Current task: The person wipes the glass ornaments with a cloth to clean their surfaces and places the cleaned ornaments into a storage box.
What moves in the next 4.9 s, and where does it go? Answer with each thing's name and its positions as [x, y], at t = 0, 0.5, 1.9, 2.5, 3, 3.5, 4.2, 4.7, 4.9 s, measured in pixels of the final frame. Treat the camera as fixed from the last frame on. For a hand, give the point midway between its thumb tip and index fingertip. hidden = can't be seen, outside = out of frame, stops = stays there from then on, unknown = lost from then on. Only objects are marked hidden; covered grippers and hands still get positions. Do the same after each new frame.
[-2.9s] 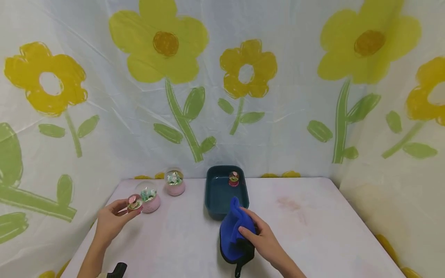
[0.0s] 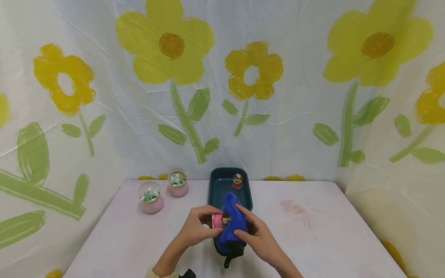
small snow globe with bright pink base: [221, 222] [217, 218] [214, 220] [220, 220] [221, 223] [217, 222] [217, 223] [216, 227] [216, 229]
blue cleaning cloth with black trim: [233, 225] [229, 223] [224, 219] [229, 225] [230, 226] [227, 218] [226, 227] [225, 234] [225, 236]
left hand: [229, 221] [225, 217] [223, 223] [224, 221] [227, 224] [225, 222] [224, 225] [223, 229] [224, 230]
right hand: [241, 216] [238, 213] [231, 223] [236, 220] [237, 216] [234, 220] stops

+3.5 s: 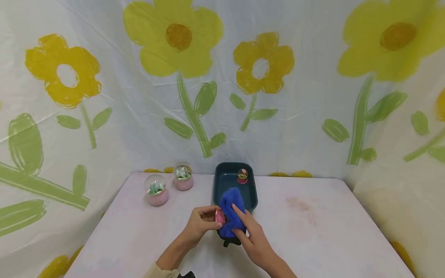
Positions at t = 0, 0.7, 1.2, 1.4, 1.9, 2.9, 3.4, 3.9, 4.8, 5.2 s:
blue cleaning cloth with black trim: [232, 214] [231, 223] [230, 230] [229, 232] [234, 217] [234, 221] [233, 230] [233, 227] [234, 225] [231, 231]

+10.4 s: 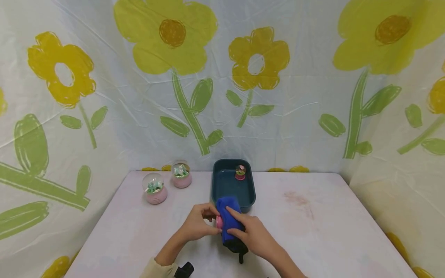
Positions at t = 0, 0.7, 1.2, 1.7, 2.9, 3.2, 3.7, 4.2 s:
left hand: [227, 224] [227, 219] [226, 221] [232, 219] [229, 215] [231, 218] [234, 219] [236, 220]
right hand: [233, 218] [237, 212] [234, 216] [236, 214] [243, 211] [241, 215] [243, 213] [244, 211]

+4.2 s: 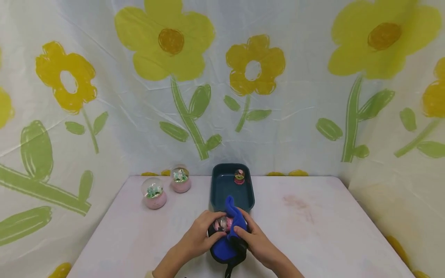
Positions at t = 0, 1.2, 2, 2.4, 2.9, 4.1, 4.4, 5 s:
small snow globe with bright pink base: [223, 225] [221, 226] [222, 225] [220, 226] [216, 228] [216, 233] [217, 231] [220, 228]
left hand: [233, 224] [232, 226] [232, 219] [231, 222] [228, 224] [229, 234] [230, 230] [231, 222]
right hand: [241, 215] [237, 218] [239, 219] [238, 219] [234, 220] [235, 223] stops

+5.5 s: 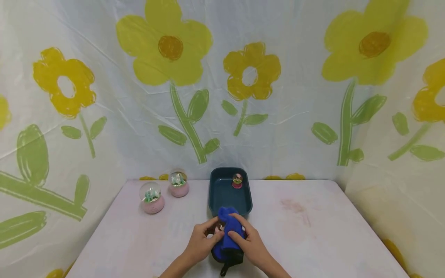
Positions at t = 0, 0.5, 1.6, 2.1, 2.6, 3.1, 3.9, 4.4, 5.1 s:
blue cleaning cloth with black trim: [230, 236] [225, 228] [225, 231] [228, 235] [229, 239] [227, 233] [226, 230] [227, 240] [227, 234]
left hand: [231, 224] [226, 227] [225, 228] [229, 231] [230, 235] [228, 229] [226, 233] stops
right hand: [236, 221] [228, 229] [228, 229] [234, 226] [236, 224] [231, 231] [232, 226] [231, 229] [231, 237]

